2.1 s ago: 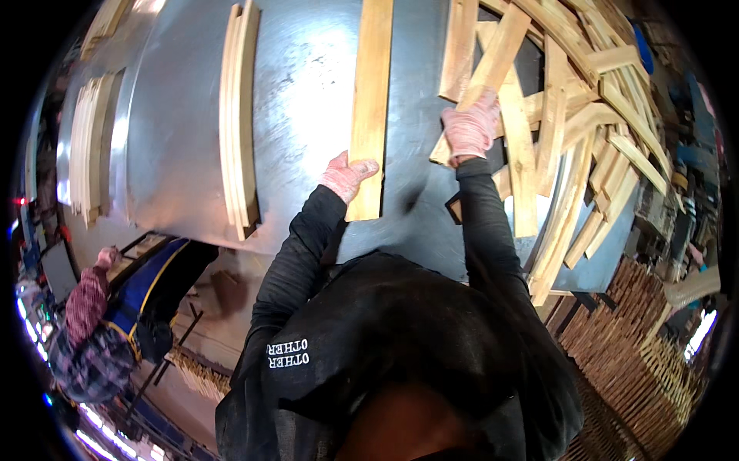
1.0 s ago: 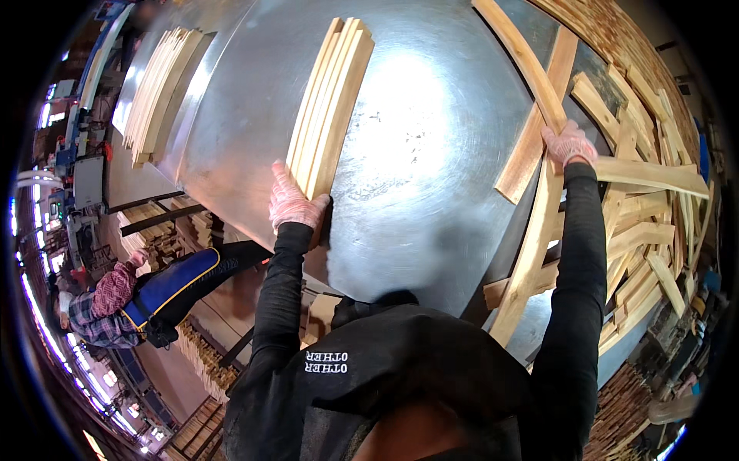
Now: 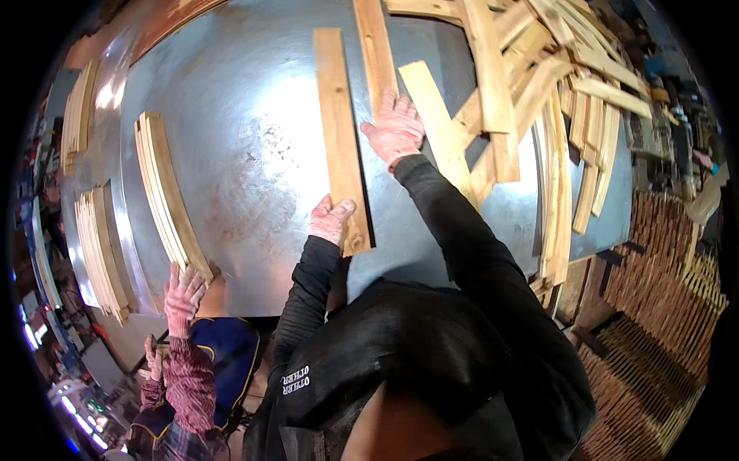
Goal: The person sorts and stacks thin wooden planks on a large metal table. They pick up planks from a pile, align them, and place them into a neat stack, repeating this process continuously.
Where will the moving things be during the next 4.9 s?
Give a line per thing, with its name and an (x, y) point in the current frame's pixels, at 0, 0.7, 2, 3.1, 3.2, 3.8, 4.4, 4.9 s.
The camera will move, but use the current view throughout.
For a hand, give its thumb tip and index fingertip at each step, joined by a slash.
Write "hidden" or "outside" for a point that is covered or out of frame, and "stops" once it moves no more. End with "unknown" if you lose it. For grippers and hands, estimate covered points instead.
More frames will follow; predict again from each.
knotty wooden plank: (341, 141) (331, 182) (257, 200) (263, 184) (262, 182) (264, 171) (186, 210) (175, 205)
reddish wooden plank: (376, 60) (331, 138) (250, 183) (254, 128) (252, 129) hidden hidden hidden
bunch of pale planks: (441, 133) (463, 178) (269, 167) hidden hidden hidden hidden hidden
pale wooden plank: hidden hidden (345, 38) outside outside hidden hidden hidden
pinkish wooden plank: hidden hidden hidden hidden hidden (499, 16) (419, 6) (373, 116)
left hand: (351, 200)/(350, 190) (361, 213)/(349, 203) (299, 232)/(287, 230) (309, 227)/(293, 225) (307, 229)/(294, 226) (326, 218)/(269, 211) (220, 254)/(196, 244) (363, 153)/(379, 155)
right hand: (368, 124)/(396, 92) (441, 171)/(438, 148) (312, 202)/(315, 165) (299, 71)/(334, 35) (311, 66)/(343, 33) (339, 250)/(321, 235) (431, 32)/outside (402, 110)/(417, 87)

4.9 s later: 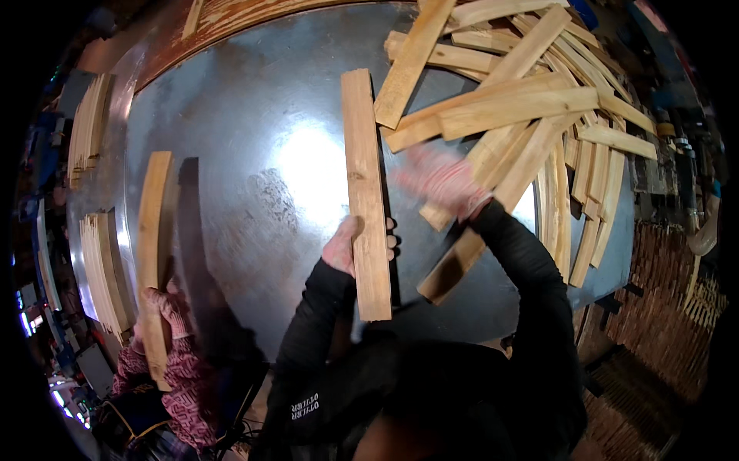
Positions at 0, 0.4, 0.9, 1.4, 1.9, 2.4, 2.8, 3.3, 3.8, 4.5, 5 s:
pinkish wooden plank: (367, 194) (331, 220) (299, 226) (280, 208) (277, 213) (313, 240) (311, 241) (308, 249) (315, 260) (306, 269) (315, 273)
yellowish wooden plank: (517, 108) (459, 150) (327, 236) (314, 218) (308, 224) (337, 245) (340, 252) (342, 262) (342, 268) (343, 298) (332, 286)
bundle of long planks: (554, 213) (554, 213) (554, 213) (554, 213) (554, 213) (560, 226) (558, 242) (545, 247) (540, 265) (541, 286) (510, 313)
pair of orange-toned planks: (413, 60) (413, 60) (413, 60) (430, 24) (409, 149) (451, 238) stops
left hand: (359, 222)/(376, 220) (348, 244)/(347, 235) (346, 289)/(354, 262) (334, 281)/(328, 258) (327, 272)/(325, 249) (323, 280)/(318, 260) (327, 270)/(326, 255) (321, 267)/(320, 257) (325, 263)/(316, 250) (325, 283)/(323, 273) (333, 276)/(320, 262)
right hand: (400, 179)/(418, 151) (449, 168)/(430, 125) (409, 172)/(385, 123) (370, 116)/(382, 71) (428, 202)/(404, 172) (534, 267)/(564, 248) (531, 305)/(555, 285) (550, 317)/(578, 293) (521, 325)/(557, 306) (518, 352)/(547, 332) (500, 376)/(481, 351)

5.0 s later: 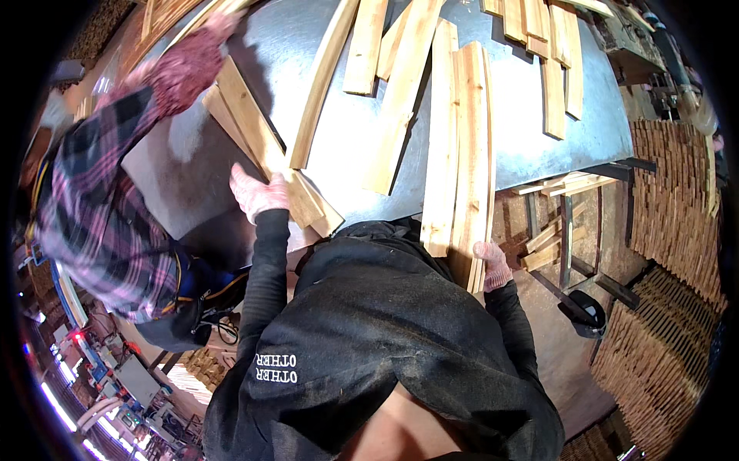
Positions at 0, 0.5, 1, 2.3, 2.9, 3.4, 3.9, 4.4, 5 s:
bundle of long planks: (462, 156) (479, 122) (257, 124) (210, 195) (199, 218) (191, 209) (197, 188) (183, 184) (183, 184)
wooden plank with edge knot: (402, 95) (402, 95) (402, 95) (402, 95) (418, 91) (423, 90) (394, 84) (378, 123) (623, 198)
left hand: (272, 168)/(262, 162) (447, 179)/(446, 155) (259, 165)/(270, 160) (225, 230)/(227, 224) (225, 251)/(216, 250) (192, 232)/(212, 206) (225, 219)/(197, 222) (312, 166)/(314, 142) (511, 151)/(505, 146)
right hand: (479, 245)/(455, 225) (479, 228)/(465, 209) (283, 172)/(284, 154) (318, 141)/(345, 107) (398, 133)/(428, 107) (414, 146)/(436, 106) (406, 152)/(415, 103) (466, 121)/(461, 74) (565, 215)/(592, 221)

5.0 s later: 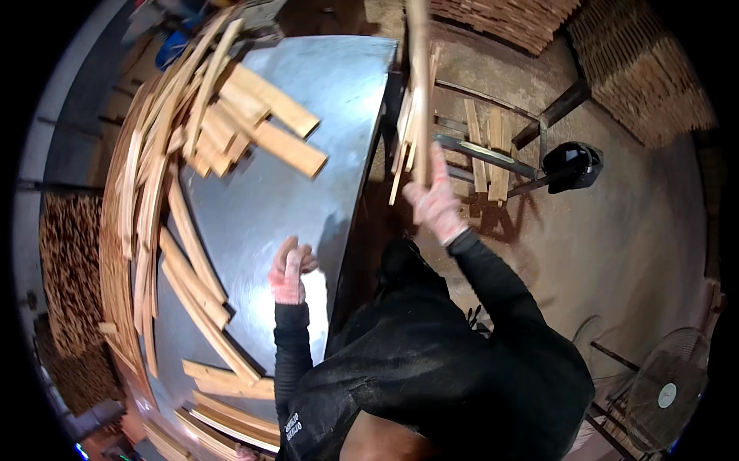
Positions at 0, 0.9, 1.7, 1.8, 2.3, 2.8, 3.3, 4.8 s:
pair of orange-toned planks: (206, 372) (206, 372) (206, 372) (187, 333) (224, 328) (220, 374) (215, 376) (201, 364)
light wooden plank: hidden hidden (153, 301) (153, 301) (168, 322) (173, 297) (135, 280) hidden
left hand: (296, 249)/(301, 240) (372, 225)/(366, 217) (237, 352)/(216, 370) (239, 333)/(213, 344) (289, 351)/(271, 340) (301, 413)/(274, 409) (283, 389)/(270, 392) (227, 347)/(232, 333)
right hand: (411, 187)/(437, 146) (406, 119)/(410, 107) (251, 255)/(229, 246) (224, 291)/(203, 280) (189, 299)/(164, 297) (211, 263)/(189, 245) (159, 278)/(155, 257) (188, 289)/(171, 274)

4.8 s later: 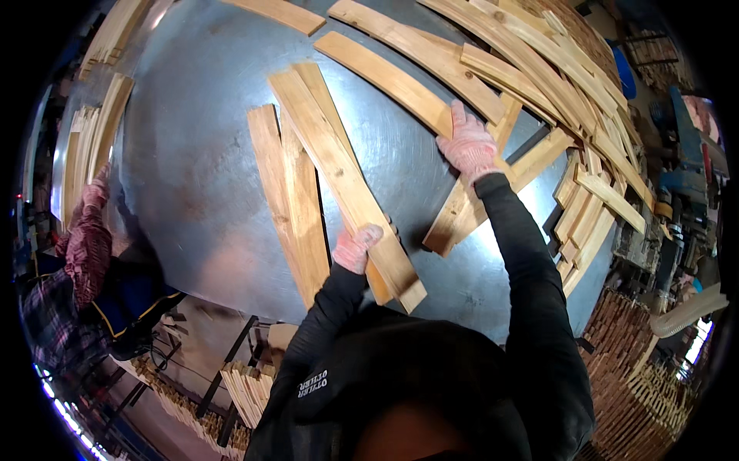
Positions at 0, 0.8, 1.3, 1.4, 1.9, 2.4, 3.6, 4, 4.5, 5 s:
pinkish wooden plank: (277, 207) (277, 207) (277, 207) (277, 207) (277, 207) (277, 207) (277, 207) (277, 207) (277, 207) (273, 222)
yellowish wooden plank: (303, 202) (303, 202) (303, 202) (303, 202) (303, 202) (303, 202) (303, 202) (303, 202) (303, 202) (305, 249)
pair of orange-toned planks: (344, 184) (350, 146) (375, 184) (364, 185) (348, 179) (346, 162) (337, 201) (337, 239) (343, 222) (368, 233)
tan wooden plank: (398, 83) (330, 216) (341, 199) (336, 200) (334, 188) (340, 174) (318, 204) (331, 231) hidden hidden
tan wooden plank: hidden (528, 110) (466, 106) (454, 107) hidden hidden hidden hidden hidden hidden
few wooden planks: (416, 46) (416, 46) (416, 46) (416, 46) (385, 3) (248, 8) (397, 166) (379, 218) (394, 223) (380, 225)
smooth wooden plank: (275, 12) (275, 12) (275, 12) (275, 12) (275, 12) (236, 16) hidden hidden hidden hidden
left hand: (373, 222)/(380, 210) (346, 230)/(362, 215) (371, 230)/(366, 211) (366, 236)/(359, 219) (374, 241)/(366, 226) (388, 244)/(409, 251) (350, 231)/(345, 219) (355, 256)/(360, 237) (367, 244)/(336, 229) (332, 277)/(279, 274)
right hand: (440, 139)/(459, 107) (405, 232)/(415, 183) (495, 108)/(487, 80) (491, 96)/(481, 81) (436, 58)/(430, 20) (293, 32)/outside (466, 212)/(479, 170) (390, 271)/(385, 243) (390, 262)/(394, 241) (361, 289)/(400, 234)

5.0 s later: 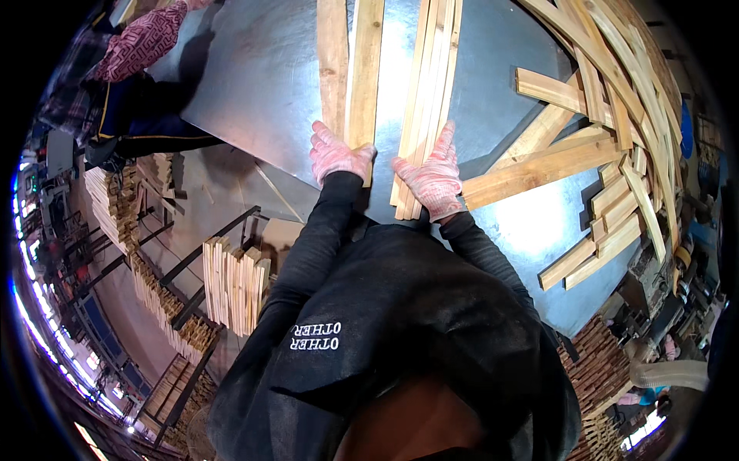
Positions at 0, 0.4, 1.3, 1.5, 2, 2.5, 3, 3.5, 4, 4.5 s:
pinkish wooden plank: (331, 69) (374, 75) hidden hidden hidden hidden hidden hidden hidden hidden
yellowish wooden plank: (365, 75) (388, 81) hidden hidden hidden hidden hidden hidden hidden hidden
pair of orange-toned planks: (425, 104) (400, 92) hidden hidden hidden hidden hidden hidden hidden hidden
few wooden planks: (441, 98) (413, 92) hidden hidden hidden hidden hidden hidden hidden hidden
golden wooden plank: (540, 171) (540, 171) (492, 74) (455, 61) outside outside (346, 27) (331, 46) (331, 46) hidden
bunch of wooden planks: hidden hidden outside outside outside (526, 5) (559, 90) (505, 112) (560, 106) (457, 100)
left hand: (365, 146)/(312, 125) (385, 135)/(340, 109) (419, 80)/(485, 25) (418, 36)/(461, 10) outside outside (345, 49)/(323, 35) (481, 28)/(489, 42) (430, 50)/(430, 52) (448, 84)/(427, 73)
right hand: (393, 162)/(453, 125) (376, 162)/(413, 123) (527, 185)/(527, 144) (540, 176)/(531, 129) (531, 11)/outside (530, 36)/(539, 16) (558, 144)/(568, 115) (516, 214)/(521, 153) (583, 44)/(554, 39) (490, 49)/(484, 47)

